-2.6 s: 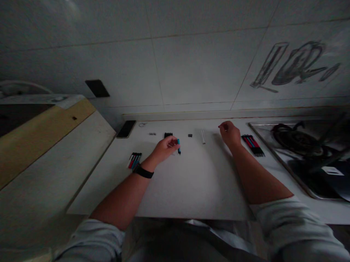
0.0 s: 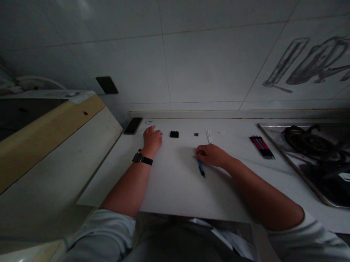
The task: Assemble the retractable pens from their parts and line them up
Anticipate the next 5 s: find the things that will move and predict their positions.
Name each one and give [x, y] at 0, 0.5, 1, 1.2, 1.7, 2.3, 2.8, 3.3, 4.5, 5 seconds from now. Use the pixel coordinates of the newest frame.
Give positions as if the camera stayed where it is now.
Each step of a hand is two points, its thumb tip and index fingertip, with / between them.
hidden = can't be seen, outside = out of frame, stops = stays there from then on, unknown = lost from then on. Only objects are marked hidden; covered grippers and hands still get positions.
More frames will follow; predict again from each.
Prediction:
black pen grip section: [178, 135] [178, 135] [178, 135] [178, 135] [181, 134] [191, 139] stops
silver pen tip: hidden hidden [165, 132] [166, 132] [165, 132] [184, 138] [187, 141] stops
left hand: [161, 137]/[162, 135] [162, 137]/[164, 135] [164, 134]/[165, 133] [165, 134]/[167, 133] [165, 133]/[166, 132] [183, 140]/[184, 139] stops
right hand: [196, 156]/[197, 157] [199, 148]/[197, 149] [192, 144]/[188, 140] [186, 138]/[180, 133] [185, 136]/[181, 137] [193, 142]/[189, 139] [195, 143]/[194, 141] stops

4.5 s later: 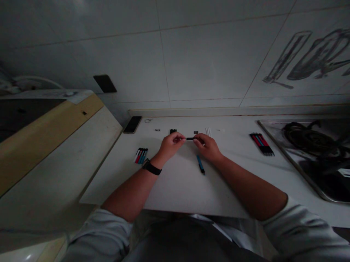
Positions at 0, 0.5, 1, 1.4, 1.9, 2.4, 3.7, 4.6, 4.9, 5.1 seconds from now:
white ink refill: hidden hidden hidden hidden hidden hidden [208, 135] [211, 138] [209, 147] [206, 148]
right hand: [194, 141]/[193, 140] [194, 143]/[193, 138] [195, 142]/[193, 140] [196, 143]/[193, 135] [202, 138]/[198, 133] [204, 138]/[201, 138] [207, 131]/[205, 129] [216, 139]/[212, 137] [213, 145]/[212, 145] [209, 146]/[207, 147]

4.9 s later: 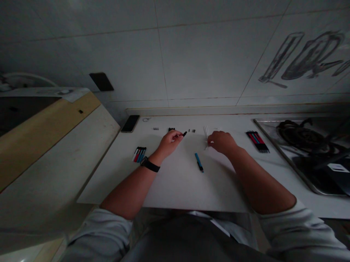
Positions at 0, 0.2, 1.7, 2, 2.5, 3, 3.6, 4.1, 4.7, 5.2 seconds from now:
blue pen barrel with black clicker: [199, 162] [199, 162] [199, 162] [199, 162] [199, 162] [199, 163] [194, 140] [200, 135] [198, 138] [195, 141]
black pen grip section: [184, 134] [184, 134] [185, 140] [186, 141] [183, 137] [180, 134] [179, 132] [181, 134] [183, 137] [185, 139]
white ink refill: [207, 145] [204, 146] [193, 140] [193, 141] hidden hidden hidden hidden hidden hidden
right hand: [211, 143]/[210, 143] [207, 144]/[205, 145] [195, 140]/[191, 138] [194, 141]/[190, 137] [200, 136]/[198, 136] [196, 158]/[194, 151] [194, 137]/[195, 136] [198, 134]/[197, 133] [195, 139]/[193, 137] [193, 141]/[191, 139]

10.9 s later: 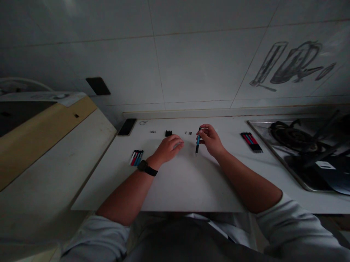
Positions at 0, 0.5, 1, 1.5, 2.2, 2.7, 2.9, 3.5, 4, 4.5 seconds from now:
blue pen barrel with black clicker: [198, 138] [200, 138] [205, 136] [244, 125] [247, 138] [243, 141] stops
black pen grip section: [197, 148] [200, 148] [205, 146] [242, 134] [251, 147] stops
silver pen tip: [196, 154] [199, 153] [205, 152] [240, 140] [253, 152] hidden hidden hidden hidden hidden
right hand: [199, 131]/[201, 128] [200, 130]/[202, 128] [204, 128]/[206, 125] [244, 114]/[247, 112] [242, 130]/[242, 126] [237, 135]/[240, 131] [242, 134]/[243, 131] unknown

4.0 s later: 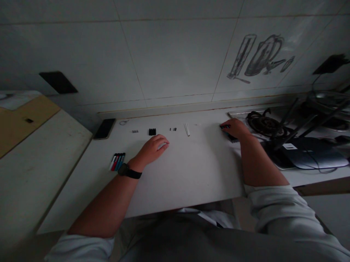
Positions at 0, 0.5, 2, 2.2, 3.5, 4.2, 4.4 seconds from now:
teal pen barrel with black clicker: [121, 162] [121, 162] [131, 159] [154, 148] [162, 144] [165, 142] [166, 143]
left hand: [168, 145]/[169, 145] [168, 145]/[169, 145] [136, 157]/[131, 157] [156, 150]/[158, 148] [166, 143]/[164, 143] stops
right hand: [223, 129]/[221, 126] [224, 128]/[222, 125] [176, 144]/[170, 145] [174, 146]/[169, 143] [204, 125]/[202, 120] [203, 125]/[202, 125] [202, 126]/[202, 126]

